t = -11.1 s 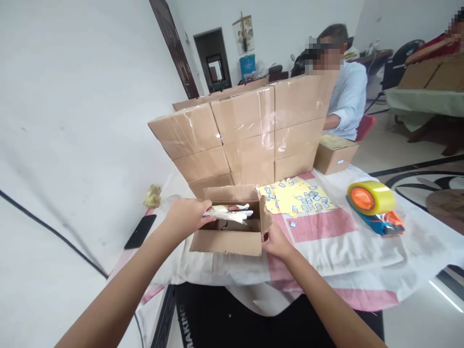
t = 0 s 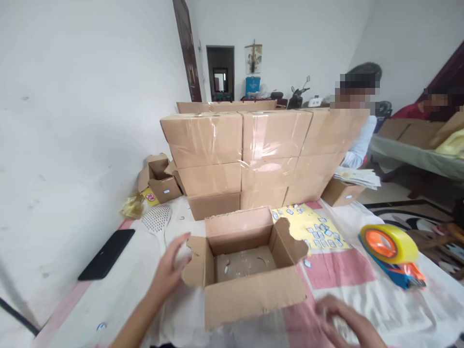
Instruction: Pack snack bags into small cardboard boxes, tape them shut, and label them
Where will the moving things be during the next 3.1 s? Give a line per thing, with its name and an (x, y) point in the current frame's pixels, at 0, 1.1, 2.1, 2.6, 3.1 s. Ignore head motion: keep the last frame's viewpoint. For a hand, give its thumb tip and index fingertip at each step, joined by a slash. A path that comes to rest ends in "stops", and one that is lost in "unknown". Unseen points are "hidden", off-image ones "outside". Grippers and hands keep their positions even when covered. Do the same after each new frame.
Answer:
small open cardboard box: (245, 266) outside (385, 154) (373, 154) hidden
left hand: (190, 250)/(187, 236) (262, 267)/(263, 256) (274, 271)/(279, 277) (267, 269)/(274, 282) (156, 254)/(155, 243)
right hand: (314, 312)/(307, 275) outside (379, 150)/(404, 158) (365, 207)/(362, 210) (187, 261)/(190, 269)

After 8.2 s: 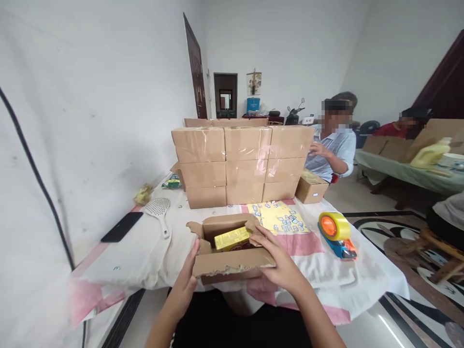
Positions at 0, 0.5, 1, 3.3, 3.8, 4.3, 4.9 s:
small cardboard box with taped flap and yellow pack inside: (230, 251) (230, 252) (232, 253) hidden hidden (234, 235) (237, 245)
tape dispenser with yellow tape roll: (336, 233) (336, 233) (336, 233) (318, 167) (314, 172) stops
left hand: (195, 277)/(196, 243) (204, 256)/(201, 231) (206, 236)/(207, 240) unknown
right hand: (260, 265)/(249, 237) (258, 259)/(251, 248) (263, 247)/(254, 236) (317, 167)/(327, 157) (291, 203)/(292, 196) (260, 220)/(259, 209) (264, 231)/(255, 237)

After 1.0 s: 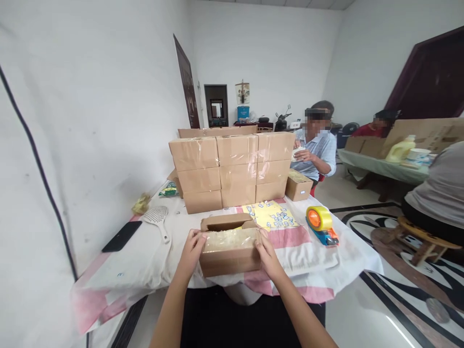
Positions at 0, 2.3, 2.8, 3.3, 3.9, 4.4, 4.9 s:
small cardboard box with taped flap and yellow pack inside: (229, 246) hidden hidden (230, 231) (234, 240) (232, 243) (232, 244)
tape dispenser with yellow tape roll: (320, 224) (302, 167) (300, 172) stops
right hand: (255, 239)/(248, 230) (301, 167)/(309, 158) (280, 200)/(280, 194) (252, 216)/(252, 207) (256, 225)/(249, 232) stops

